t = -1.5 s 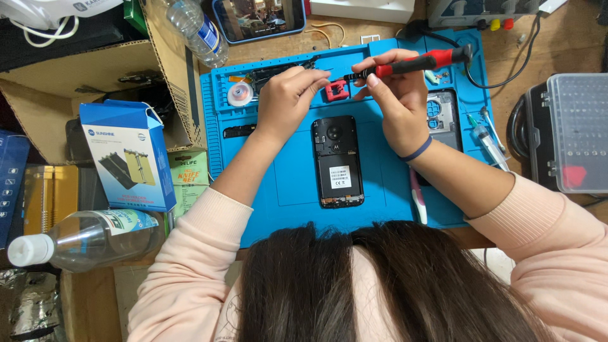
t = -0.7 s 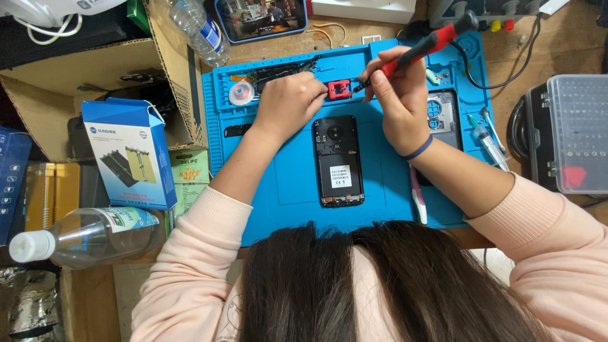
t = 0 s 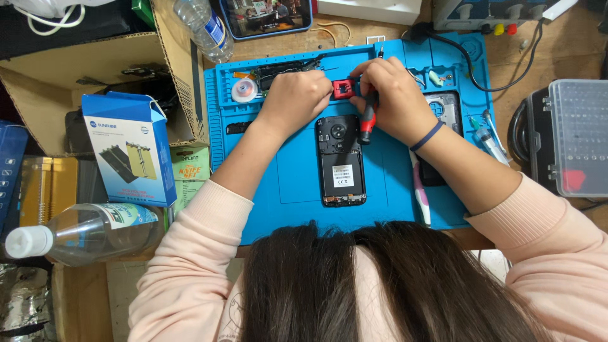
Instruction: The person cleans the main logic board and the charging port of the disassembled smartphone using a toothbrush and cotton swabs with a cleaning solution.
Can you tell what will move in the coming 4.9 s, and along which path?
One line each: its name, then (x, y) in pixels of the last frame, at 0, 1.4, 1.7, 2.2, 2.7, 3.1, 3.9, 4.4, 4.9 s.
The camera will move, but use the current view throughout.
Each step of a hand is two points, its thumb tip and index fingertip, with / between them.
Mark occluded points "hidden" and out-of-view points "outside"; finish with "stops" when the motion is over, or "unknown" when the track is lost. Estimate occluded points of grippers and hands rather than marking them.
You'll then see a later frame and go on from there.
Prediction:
red and black screwdriver: (370, 109) (373, 105) (418, 60) (399, 89) (390, 93) (382, 100) (368, 106) (370, 104) hidden
left hand: (329, 93)/(322, 95) (332, 76)/(334, 74) (335, 125)/(330, 104) (333, 152)/(334, 116) (334, 152)/(335, 116) (334, 148)/(333, 112) (372, 88)/(384, 72) (376, 89)/(387, 70) (371, 93)/(388, 72)
right hand: (355, 102)/(367, 93) (367, 91)/(365, 83) (382, 78)/(385, 60) (368, 111)/(370, 101) (362, 118)/(364, 105) (358, 118)/(359, 107) (361, 112)/(356, 100) (354, 119)/(354, 111) (357, 118)/(352, 110)

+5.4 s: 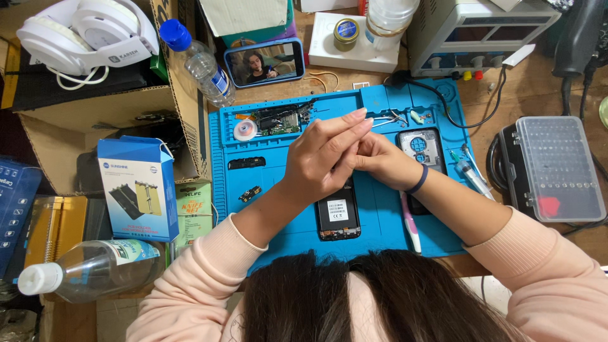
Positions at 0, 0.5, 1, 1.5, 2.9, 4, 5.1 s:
red and black screwdriver: hidden hidden (354, 152) (352, 156) (343, 134) (356, 139) (356, 153)
left hand: (357, 139)/(372, 121) (361, 149)/(369, 118) (360, 169)/(372, 125) (359, 177)/(374, 127) (339, 148)/(350, 104) (360, 158)/(355, 112) (374, 170)/(379, 125)
right hand: (346, 158)/(338, 147) (351, 156)/(339, 146) (347, 160)/(339, 146) (344, 159)/(335, 148) (340, 159)/(342, 141) (346, 156)/(351, 135) (360, 141)/(358, 136)

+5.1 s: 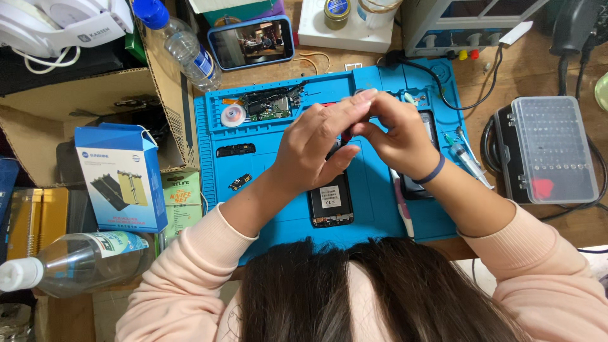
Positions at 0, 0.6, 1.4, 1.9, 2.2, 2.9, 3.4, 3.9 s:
red and black screwdriver: (348, 135) (349, 132) (367, 112) (366, 113) (365, 115) (368, 111) (364, 113) (369, 111)
left hand: (366, 152)/(371, 103) (364, 156)/(371, 108) (356, 127)/(350, 77) (325, 150)/(328, 146) stops
right hand: (352, 123)/(350, 118) (357, 122)/(357, 102) (352, 125)/(347, 121) stops

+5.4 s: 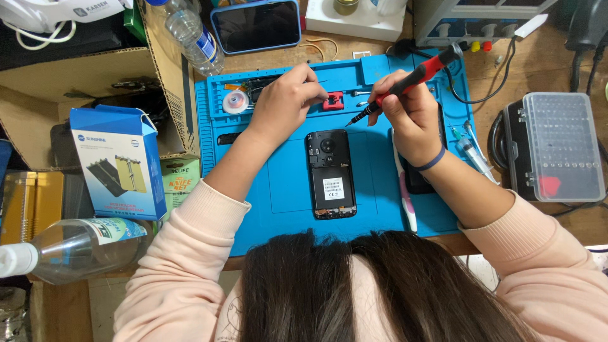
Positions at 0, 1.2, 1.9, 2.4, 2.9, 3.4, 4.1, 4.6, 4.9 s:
red and black screwdriver: (403, 85) (373, 105) (359, 101) (358, 96) (360, 96) (365, 88) stops
left hand: (318, 96)/(321, 102) (333, 125)/(333, 127) (367, 104)/(379, 74) (367, 102)/(377, 66) (370, 110)/(380, 63) (363, 119)/(335, 40) (316, 87)/(284, 36) (314, 79)/(283, 35) (304, 73)/(270, 19)
right hand: (390, 95)/(379, 93) (357, 119)/(352, 111) (354, 121)/(344, 95) (349, 115)/(343, 102) (351, 117)/(346, 103) (366, 100)/(352, 114) stops

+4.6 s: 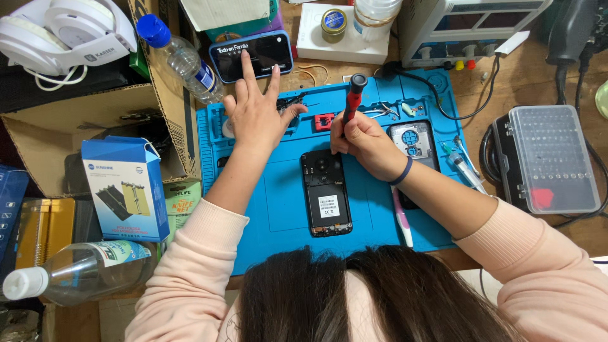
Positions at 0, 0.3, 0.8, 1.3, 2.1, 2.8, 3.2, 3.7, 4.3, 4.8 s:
red and black screwdriver: (349, 113) (349, 113) (350, 114) (350, 113) (350, 114) (350, 114) (350, 112) (346, 121) (342, 132) (341, 135)
left hand: (306, 103)/(276, 64) (296, 98)/(263, 52) (299, 96)/(255, 48) (307, 105)/(264, 71) (311, 107)/(260, 58) (315, 114)/(273, 66) (312, 129)/(304, 60) (347, 142)/(361, 100) (350, 146)/(360, 99) (350, 158)/(369, 103)
right hand: (349, 123)/(339, 137) (349, 123)/(339, 138) (350, 125)/(339, 138) (352, 119)/(336, 135) (350, 124)/(339, 138) (349, 124)/(339, 138) (351, 123)/(337, 137) (342, 138)/(329, 107) (342, 133)/(334, 131) (342, 133)/(327, 124)

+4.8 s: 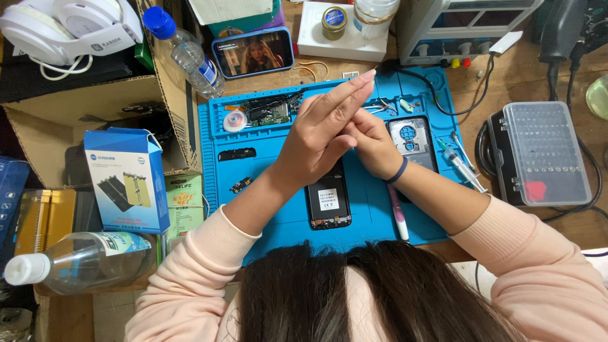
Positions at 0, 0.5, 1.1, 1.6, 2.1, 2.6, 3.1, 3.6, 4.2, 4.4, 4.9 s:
red and black screwdriver: (344, 125) (343, 127) (344, 128) (345, 121) (346, 115) (346, 114) (341, 112) (342, 119) (341, 120) (342, 124) (341, 118)
left hand: (353, 144)/(372, 92) (350, 142)/(368, 89) (348, 142)/(367, 89) (352, 148)/(369, 94) (352, 148)/(363, 91) (353, 148)/(362, 89) (350, 141)/(353, 82) (354, 146)/(361, 88) (354, 146)/(359, 88) (356, 148)/(361, 92) (352, 143)/(357, 87)
right hand: (344, 125)/(329, 117) (338, 139)/(334, 113) (343, 141)/(338, 114) (346, 124)/(341, 92) (351, 119)/(331, 117) (349, 117)/(334, 104) (342, 128)/(338, 117) (333, 137)/(334, 122) (340, 137)/(344, 120) (339, 136)/(338, 111) (346, 125)/(341, 113)

